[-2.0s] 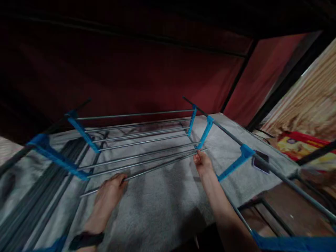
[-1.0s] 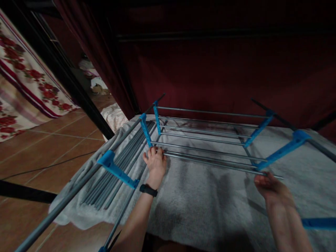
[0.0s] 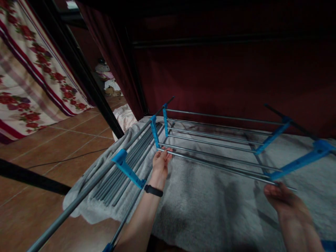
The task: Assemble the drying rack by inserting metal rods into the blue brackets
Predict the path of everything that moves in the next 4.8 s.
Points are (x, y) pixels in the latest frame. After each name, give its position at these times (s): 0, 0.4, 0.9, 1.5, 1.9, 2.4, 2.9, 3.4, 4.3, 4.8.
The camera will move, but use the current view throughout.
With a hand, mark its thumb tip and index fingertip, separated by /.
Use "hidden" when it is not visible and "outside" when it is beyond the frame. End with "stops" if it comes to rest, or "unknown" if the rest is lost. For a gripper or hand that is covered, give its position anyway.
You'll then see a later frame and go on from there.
gray metal rod: (211, 165) (211, 166) (210, 164) (209, 164) (204, 162) (200, 160) (200, 160) (208, 164) (210, 160) (198, 156)
left hand: (167, 151)/(165, 149) (169, 151)/(167, 149) (174, 152)/(171, 150) (180, 155)/(177, 153) (182, 157)/(180, 155) (179, 157)/(179, 154) (180, 157)/(177, 155) (193, 155)/(189, 155) (201, 151)/(199, 150) (172, 138)/(174, 136)

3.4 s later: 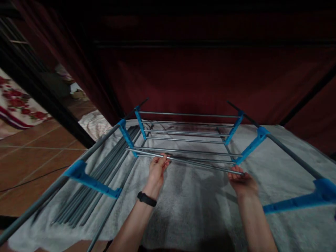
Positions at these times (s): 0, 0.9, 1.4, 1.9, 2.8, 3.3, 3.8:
gray metal rod: (184, 161) (180, 158) (166, 156) (163, 157) (173, 158) (190, 161) (191, 162)
left hand: (168, 155)/(165, 156) (171, 150)/(170, 150) (138, 142)/(143, 140) (107, 140)/(114, 136) (122, 142)/(123, 143) unknown

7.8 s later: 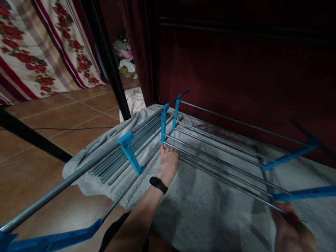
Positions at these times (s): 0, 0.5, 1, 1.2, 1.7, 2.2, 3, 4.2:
gray metal rod: (215, 176) (212, 177) (210, 177) (210, 176) (204, 174) (198, 170) (213, 185) (218, 183)
left hand: (174, 157)/(177, 155) (191, 170)/(196, 172) (195, 171)/(198, 172) (195, 171)/(199, 172) (195, 172)/(200, 174) (200, 174)/(206, 175) (199, 179)/(202, 178) (200, 175)/(202, 173)

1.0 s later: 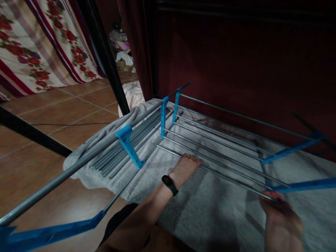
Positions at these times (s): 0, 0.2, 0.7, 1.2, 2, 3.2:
gray metal rod: (210, 171) (209, 170) (203, 167) (198, 164) (213, 178) (217, 177)
left hand: (194, 165)/(198, 166) (195, 165)/(198, 166) (195, 166)/(199, 168) (199, 167)/(205, 169) (199, 172)/(202, 171) (200, 169)/(201, 167)

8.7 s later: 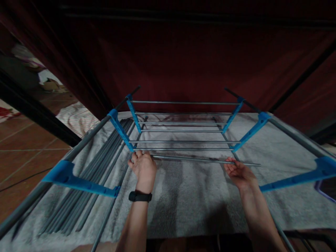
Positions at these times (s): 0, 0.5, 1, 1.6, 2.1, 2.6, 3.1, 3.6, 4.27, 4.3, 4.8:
gray metal rod: (197, 160) (194, 157) (192, 160) (191, 163) (188, 162) (180, 152) (158, 140) (167, 127) (191, 138) (190, 139) (181, 147)
left hand: (149, 158)/(150, 156) (145, 148)/(138, 141) (139, 153)/(133, 150) (127, 155)/(126, 150) (132, 148)/(131, 147) (157, 139)/(155, 137) (166, 140)/(163, 136) (179, 145)/(175, 139) (177, 150)/(174, 147) (176, 150)/(173, 147) (170, 152)/(169, 149)
right hand: (232, 163)/(234, 159) (233, 161)/(235, 158) (236, 164)/(238, 160) (245, 167)/(253, 166) (244, 166)/(250, 167) (235, 170)/(238, 168) (210, 167)/(208, 169) (186, 176)/(184, 184) (200, 162)/(198, 163) (201, 161)/(199, 163) (214, 157)/(212, 156)

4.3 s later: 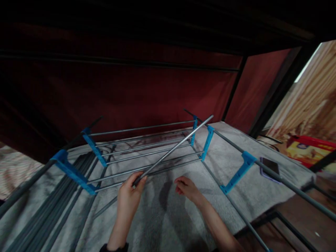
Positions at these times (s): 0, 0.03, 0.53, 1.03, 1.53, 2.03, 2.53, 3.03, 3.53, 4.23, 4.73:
gray metal rod: (160, 161) (159, 162) (152, 173) (153, 181) (159, 184) (166, 184) (166, 186) (165, 187) (167, 188) (162, 188) (162, 187)
left hand: (147, 178)/(143, 175) (146, 178)/(143, 175) (141, 182)/(139, 178) (141, 186)/(143, 183) (143, 193)/(147, 187) (152, 196)/(155, 192) (155, 195)/(157, 194) (159, 194)/(161, 192) (165, 193)/(163, 193) (159, 192)/(158, 193) (157, 189)/(158, 191)
right hand: (175, 182)/(174, 184) (176, 181)/(175, 183) (185, 174)/(185, 172) (195, 167)/(197, 166) (199, 168)/(200, 166) (199, 170)/(200, 168) (198, 172)/(198, 170) (198, 173)/(197, 171) (198, 174)/(197, 171) (197, 172)/(198, 170) (197, 172)/(200, 171)

